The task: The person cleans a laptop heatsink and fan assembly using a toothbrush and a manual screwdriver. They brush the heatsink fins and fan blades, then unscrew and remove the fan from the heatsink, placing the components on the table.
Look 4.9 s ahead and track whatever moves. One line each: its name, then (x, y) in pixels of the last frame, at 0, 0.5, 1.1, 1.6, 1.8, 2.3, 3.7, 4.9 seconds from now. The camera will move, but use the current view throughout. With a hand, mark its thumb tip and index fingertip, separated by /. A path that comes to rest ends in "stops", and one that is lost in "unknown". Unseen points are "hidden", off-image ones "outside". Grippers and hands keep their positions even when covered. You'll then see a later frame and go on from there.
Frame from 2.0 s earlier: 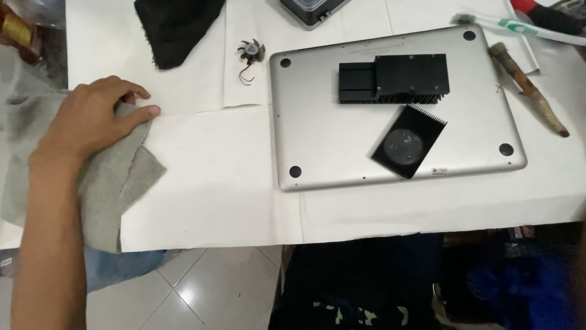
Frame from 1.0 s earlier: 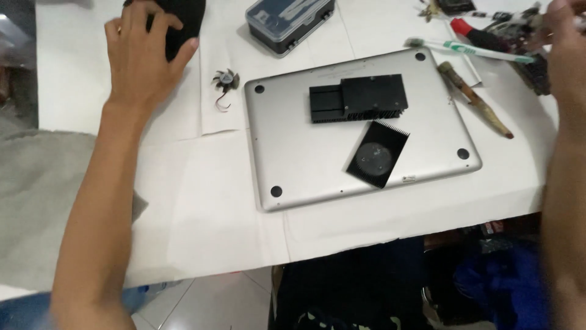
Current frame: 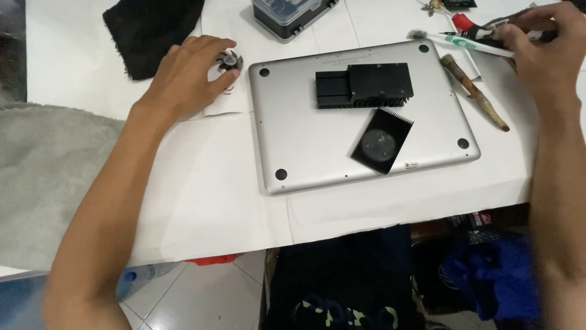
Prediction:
small black cooling fan with wires: (229, 60) (215, 46) (208, 37) (211, 37) (210, 36) (200, 33) (236, 61) (224, 53)
black and silver screwdriver: (513, 34) (508, 36) (503, 35) (505, 36) (504, 39) (498, 35) (498, 36) (495, 30)
left hand: (235, 71)/(233, 45) (224, 52)/(227, 33) (196, 23)/(214, 29) (199, 23)/(214, 28) (201, 25)/(213, 23) (211, 28)/(220, 26) (240, 68)/(243, 43) (227, 66)/(225, 45)
right hand: (502, 28)/(524, 21) (500, 28)/(518, 23) (499, 27)/(517, 28) (498, 27)/(514, 27) (496, 29)/(511, 29) (500, 26)/(515, 26) (490, 37)/(496, 29) (501, 27)/(504, 24)

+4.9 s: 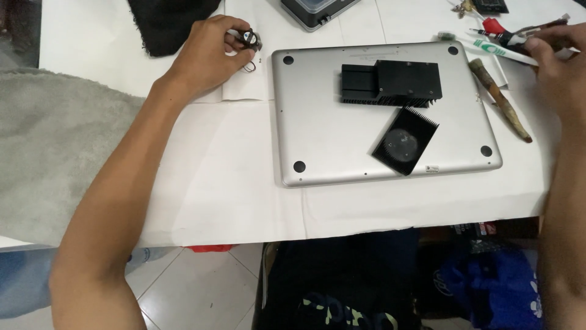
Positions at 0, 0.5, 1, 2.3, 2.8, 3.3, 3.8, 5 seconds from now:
small black cooling fan with wires: (248, 39) (248, 41) (246, 45) (248, 45) (247, 43) (240, 23) stops
black and silver screwdriver: (526, 40) (434, 42) (288, 45) (285, 45) (289, 49) (293, 22) (293, 22) (294, 28)
left hand: (252, 53)/(251, 31) (244, 57)/(252, 27) (246, 59)/(250, 31) (246, 59)/(249, 31) (246, 58)/(249, 31) (242, 33)/(244, 11) (244, 39)/(244, 9) (248, 34)/(245, 13)
right hand: (533, 38)/(537, 35) outside/(567, 1) (302, 45)/(297, 33) (297, 46)/(295, 38) (300, 45)/(300, 43) (324, 11)/(303, 10) (340, 16)/(296, 12) (330, 27)/(294, 23)

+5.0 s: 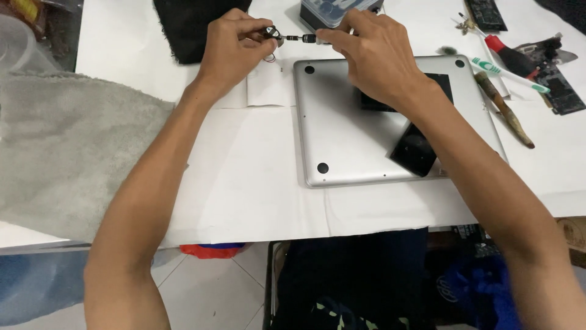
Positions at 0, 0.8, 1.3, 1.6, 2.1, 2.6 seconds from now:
small black cooling fan with wires: (272, 34) (284, 29) (276, 24) (274, 28) (273, 19) (274, 19)
black and silver screwdriver: (328, 39) (362, 43) (385, 47) stops
left hand: (277, 44)/(274, 25) (288, 43)/(286, 22) (280, 35)/(278, 19) (270, 31)/(279, 25) (276, 23)/(275, 9) (277, 24)/(276, 12)
right hand: (353, 39)/(322, 35) (319, 38)/(317, 25) (291, 21)/(297, 29) (304, 22)/(294, 29) (286, 20)/(285, 25) (292, 19)/(288, 21)

